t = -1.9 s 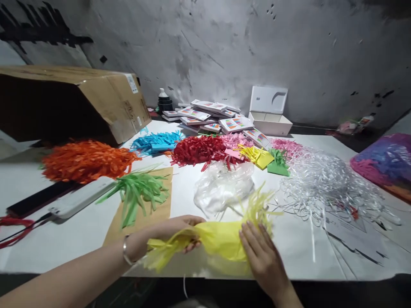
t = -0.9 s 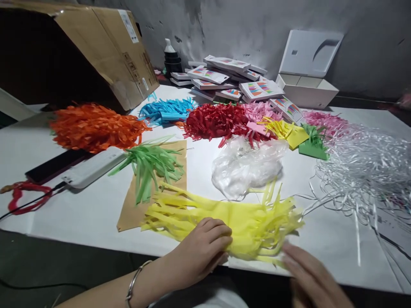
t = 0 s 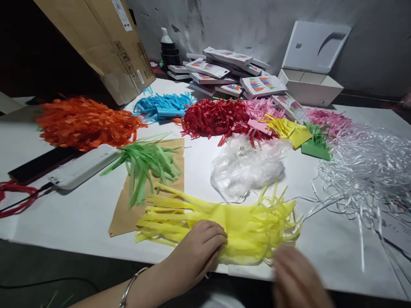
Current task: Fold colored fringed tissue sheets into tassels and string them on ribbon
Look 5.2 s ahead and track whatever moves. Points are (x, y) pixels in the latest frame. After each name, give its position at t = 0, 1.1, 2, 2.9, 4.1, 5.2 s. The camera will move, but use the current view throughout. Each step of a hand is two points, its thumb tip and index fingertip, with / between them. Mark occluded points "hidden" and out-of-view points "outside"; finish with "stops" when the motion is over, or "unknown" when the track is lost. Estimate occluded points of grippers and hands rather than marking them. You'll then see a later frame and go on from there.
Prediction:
yellow fringed tissue sheet: (231, 228) (226, 216) (228, 217) (229, 226) (231, 232) (242, 208)
left hand: (220, 246)/(231, 247) (216, 208)/(214, 216) (211, 212)/(209, 219) (218, 222)/(214, 230) (220, 225)/(217, 230) (226, 244)/(235, 222)

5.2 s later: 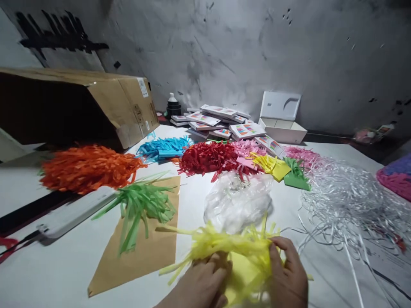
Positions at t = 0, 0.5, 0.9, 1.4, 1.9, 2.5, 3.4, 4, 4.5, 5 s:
yellow fringed tissue sheet: (236, 246) (252, 245) (249, 267) (244, 265) (251, 261) (263, 234) (264, 241) (247, 259) (240, 276) (233, 271)
left hand: (221, 297)/(231, 266) (224, 256)/(236, 254) (266, 265)/(254, 277) (260, 259)/(252, 266) (231, 202)/(235, 203) (244, 204)/(246, 205) (256, 202)/(252, 207) (245, 231)/(242, 242) (234, 251)/(232, 255) (218, 257)/(214, 269)
right hand: (273, 246)/(271, 243) (312, 260)/(296, 250) (275, 273)/(265, 266) (255, 267)/(254, 252) (251, 223)/(249, 238) (253, 218)/(256, 220) (262, 208)/(262, 218) (245, 243)/(248, 258) (235, 259)/(233, 274) (229, 269)/(227, 282)

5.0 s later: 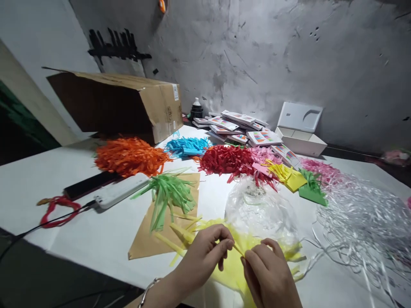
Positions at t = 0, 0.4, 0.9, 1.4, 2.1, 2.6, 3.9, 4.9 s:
yellow fringed tissue sheet: (244, 265) (202, 191) (183, 205) stops
yellow fringed tissue sheet: (228, 267) (228, 267) (231, 257) (239, 265) (243, 267) (240, 263) (238, 268) (239, 271)
left hand: (238, 244)/(233, 255) (165, 182)/(160, 175) (219, 260)/(219, 241) (229, 278)/(233, 286) (235, 282)/(236, 285) (227, 247)/(223, 257) (221, 250)/(219, 260) (220, 257)/(220, 264)

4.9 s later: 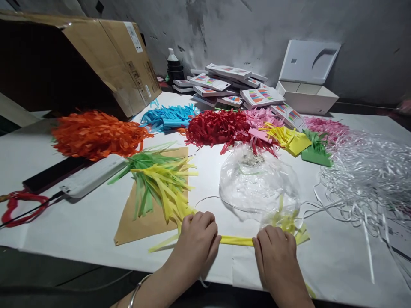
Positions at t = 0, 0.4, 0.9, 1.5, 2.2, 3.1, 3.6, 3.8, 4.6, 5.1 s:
yellow fringed tissue sheet: (236, 240) (230, 241) (236, 244) (240, 243) (241, 247) (240, 249) (246, 272) (250, 263) (267, 231) (268, 229)
left hand: (215, 231)/(216, 238) (225, 238)/(223, 244) (228, 237)/(225, 245) (228, 238)/(227, 245) (228, 240)/(229, 248) (233, 246)/(238, 250) (256, 267)/(246, 266) (259, 254)/(254, 260) (250, 185)/(256, 187) (258, 187)/(258, 190)
right hand: (260, 238)/(257, 245) (240, 242)/(236, 252) (251, 245)/(245, 251) (258, 240)/(250, 246) (259, 250)/(253, 255) (255, 256)/(245, 250) (258, 267)/(250, 253) unknown

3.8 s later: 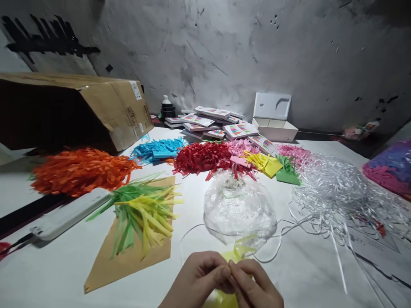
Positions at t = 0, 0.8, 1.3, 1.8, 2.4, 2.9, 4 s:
yellow fringed tissue sheet: (228, 281) (238, 256) (240, 255) (239, 264) (231, 281) (230, 292) (204, 218)
left hand: (234, 268)/(233, 279) (233, 208)/(239, 210) (239, 209)/(240, 212) (247, 230)/(241, 236) (235, 248)/(231, 256) (227, 261)/(226, 270) (151, 213)/(154, 211)

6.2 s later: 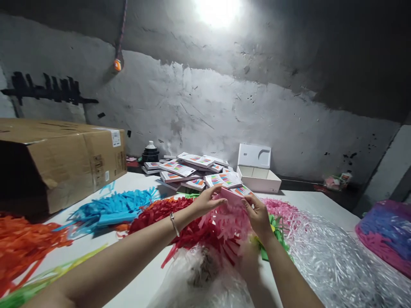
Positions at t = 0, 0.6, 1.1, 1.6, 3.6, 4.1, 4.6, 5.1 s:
stack of pink fringed tissue: (230, 214) outside hidden hidden hidden outside (170, 275) (227, 240)
single pink fringed tissue sheet: hidden hidden hidden hidden outside (286, 303) outside outside
left hand: (227, 201)/(228, 191) outside/(48, 295) unknown
right hand: (240, 200)/(240, 200) (204, 270)/(206, 273) (199, 276)/(205, 263) outside outside (309, 305)/(309, 301) outside outside

